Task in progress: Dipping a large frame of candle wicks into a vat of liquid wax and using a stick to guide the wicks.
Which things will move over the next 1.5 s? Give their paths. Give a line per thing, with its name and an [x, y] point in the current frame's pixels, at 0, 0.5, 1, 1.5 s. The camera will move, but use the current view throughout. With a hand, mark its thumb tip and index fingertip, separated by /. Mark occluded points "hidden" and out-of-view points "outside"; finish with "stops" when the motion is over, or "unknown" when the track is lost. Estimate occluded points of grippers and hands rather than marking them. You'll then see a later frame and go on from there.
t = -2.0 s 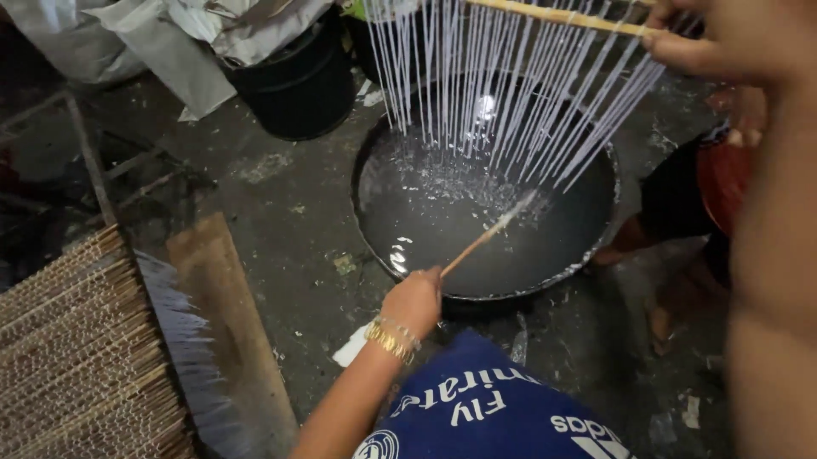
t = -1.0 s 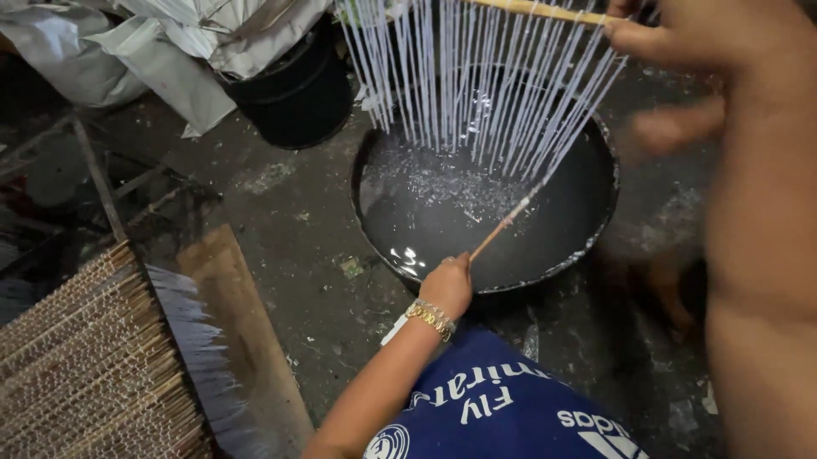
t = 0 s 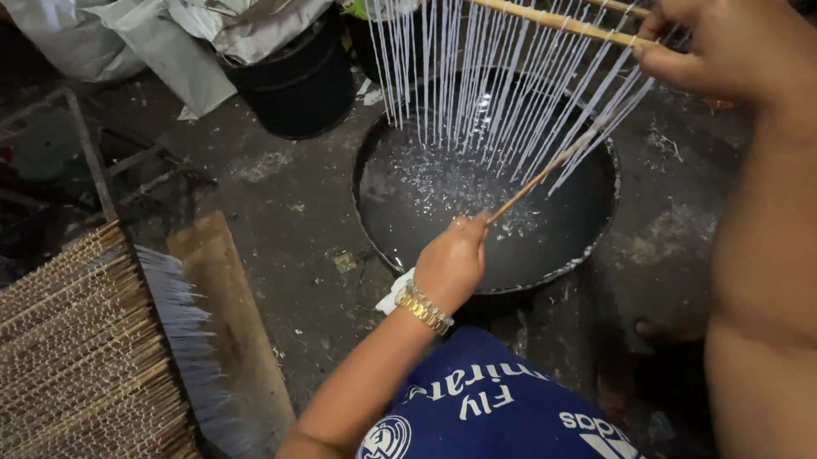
wax-coated wooden stick: [541, 176] [510, 229] [464, 152] [471, 134]
left hand: [479, 237]/[484, 214] [452, 279]/[459, 279] [402, 250]/[407, 228] [414, 229]/[416, 209]
right hand: [646, 51]/[652, 50] [652, 35]/[659, 27] [648, 42]/[656, 40] [648, 63]/[657, 40]

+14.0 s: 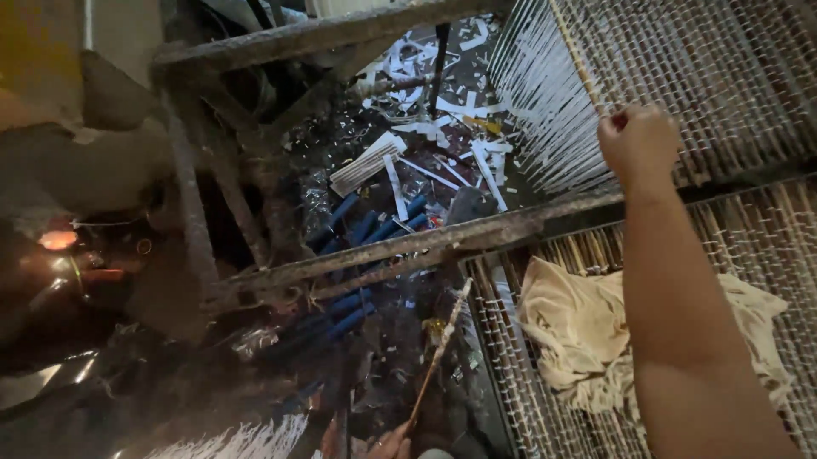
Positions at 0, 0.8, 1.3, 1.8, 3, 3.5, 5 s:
wax-coated wooden stick: hidden hidden hidden [439, 359] outside outside outside
bunch of wooden rods with hanging wicks: [572, 64] [561, 100] [562, 111] [567, 116] hidden hidden hidden
right hand: [606, 121]/[614, 138] [579, 151]/[585, 151] [585, 157]/[588, 155] [606, 162]/[611, 166] outside outside outside

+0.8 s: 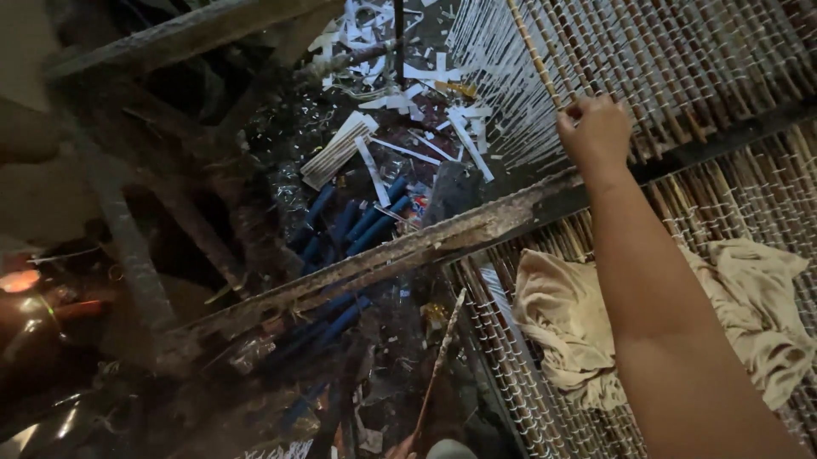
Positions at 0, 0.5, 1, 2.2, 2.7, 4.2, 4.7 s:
wax-coated wooden stick: hidden hidden [435, 361] outside outside outside outside
bunch of wooden rods with hanging wicks: [536, 57] [539, 70] [545, 77] hidden hidden hidden hidden
right hand: [562, 115]/[570, 115] [570, 122]/[574, 119] [595, 127]/[601, 131] outside outside outside outside

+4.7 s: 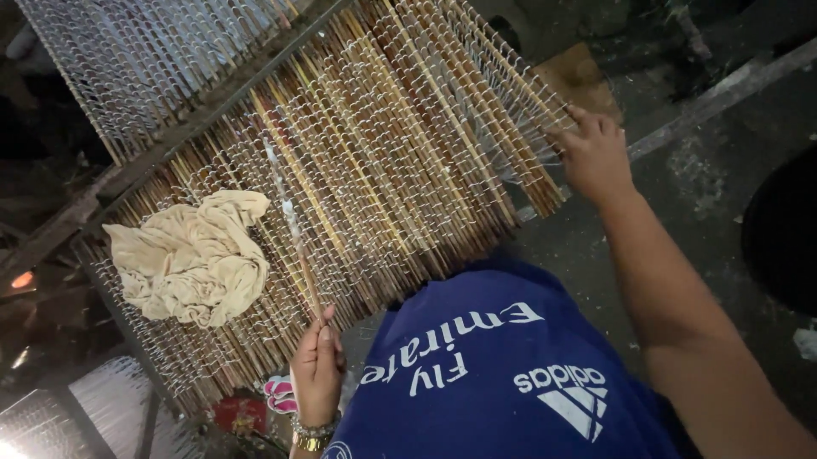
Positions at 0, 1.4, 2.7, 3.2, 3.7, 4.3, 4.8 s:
wax-coated wooden stick: [292, 227] [301, 223] [549, 455] outside outside outside outside
bunch of wooden rods with hanging wicks: [508, 74] outside hidden outside outside outside outside
left hand: [326, 331]/[333, 309] [325, 320]/[337, 298] [406, 436]/[449, 418] outside outside outside outside
right hand: [565, 149]/[550, 130] [693, 67]/[698, 63] unknown

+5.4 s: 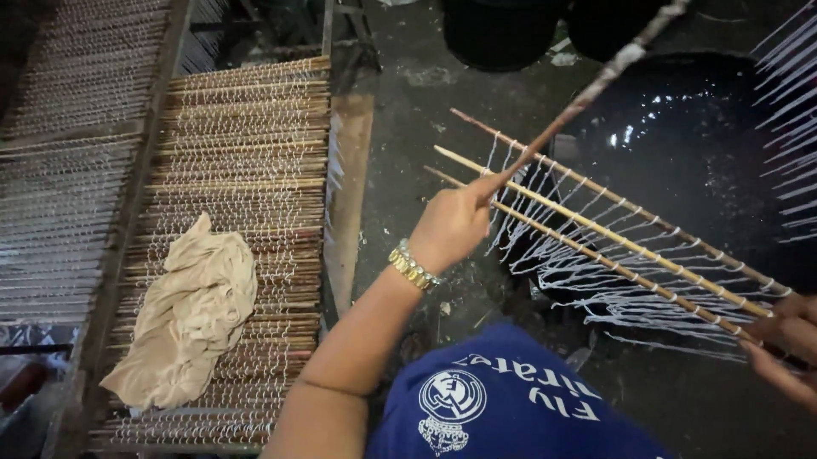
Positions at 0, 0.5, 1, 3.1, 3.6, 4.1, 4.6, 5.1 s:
wax-coated wooden stick: [581, 102] [591, 105] [642, 125] [566, 223] [627, 210] [533, 183] [431, 206] [424, 242]
bunch of wooden rods with hanging wicks: [613, 242] [613, 247] [614, 250] [772, 168] outside outside [655, 180] [715, 133]
left hand: [478, 208]/[506, 171] [462, 195]/[487, 160] [511, 195]/[562, 161] [478, 251]/[494, 234] [559, 233]/[569, 221] [482, 222]/[493, 211] [415, 250]/[414, 247] [412, 281]/[412, 276]
right hand: [750, 348]/[748, 331] [747, 361]/[745, 349] [747, 372]/[745, 358] outside outside outside [654, 271]/[663, 270] [768, 220]/[778, 222]

